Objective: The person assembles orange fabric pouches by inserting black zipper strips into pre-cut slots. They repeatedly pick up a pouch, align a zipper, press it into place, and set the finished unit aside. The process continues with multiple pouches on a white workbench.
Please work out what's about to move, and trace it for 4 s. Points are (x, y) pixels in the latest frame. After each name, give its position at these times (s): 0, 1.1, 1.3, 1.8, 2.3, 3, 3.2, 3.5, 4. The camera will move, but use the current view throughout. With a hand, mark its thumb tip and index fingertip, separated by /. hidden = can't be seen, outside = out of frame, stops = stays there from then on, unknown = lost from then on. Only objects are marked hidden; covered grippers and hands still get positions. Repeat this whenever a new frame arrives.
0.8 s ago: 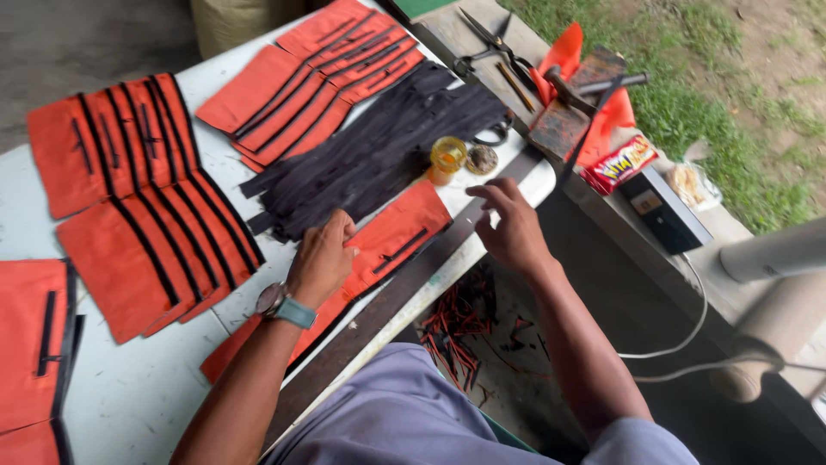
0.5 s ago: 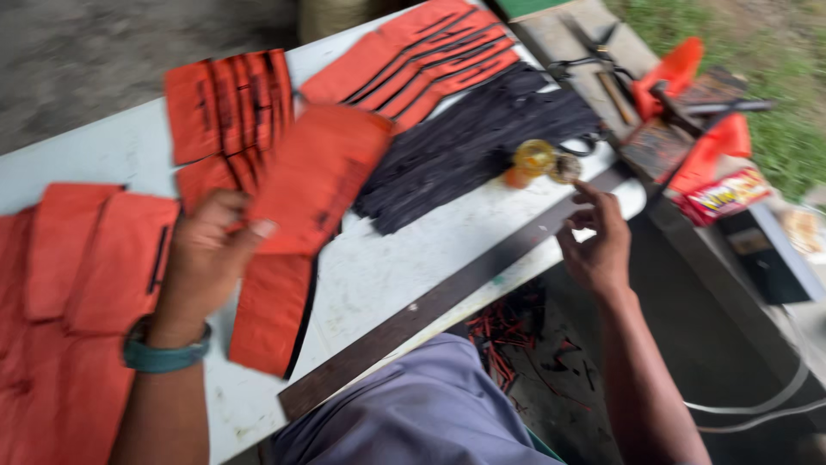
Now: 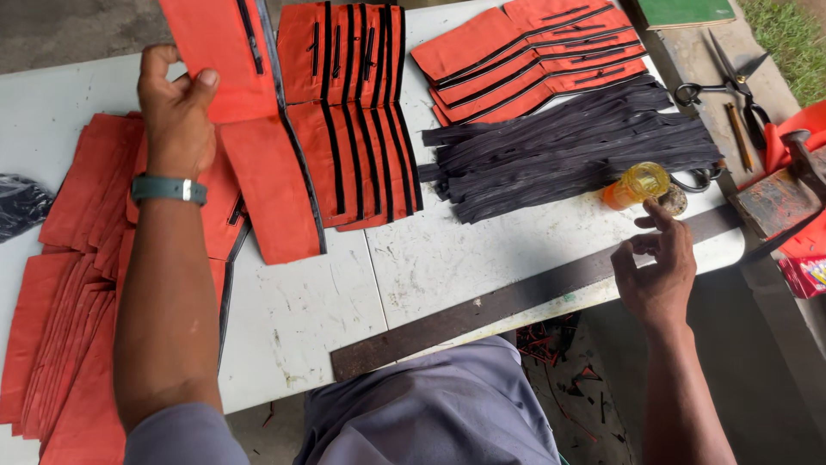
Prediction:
orange fabric pouch with black zipper: (245, 119) (293, 128) stops
orange fabric pouch with black zipper: (217, 252) (204, 272) (191, 291) (182, 297) (297, 266) (472, 257) (464, 268) stops
left hand: (214, 74)/(190, 54) (210, 145)/(189, 133) (198, 163)/(181, 153) (214, 253)/(163, 228) (315, 237)/(297, 220) (519, 221)/(528, 196) (493, 249)/(519, 244) (507, 257)/(526, 249) (511, 250)/(526, 238)
right hand: (627, 247)/(647, 205) (587, 266)/(599, 229) (584, 264)/(596, 228) (659, 227)/(679, 180) (628, 222)/(625, 192) (686, 242)/(691, 204) (608, 297)/(620, 225) (593, 288)/(598, 230) (563, 314)/(567, 242)

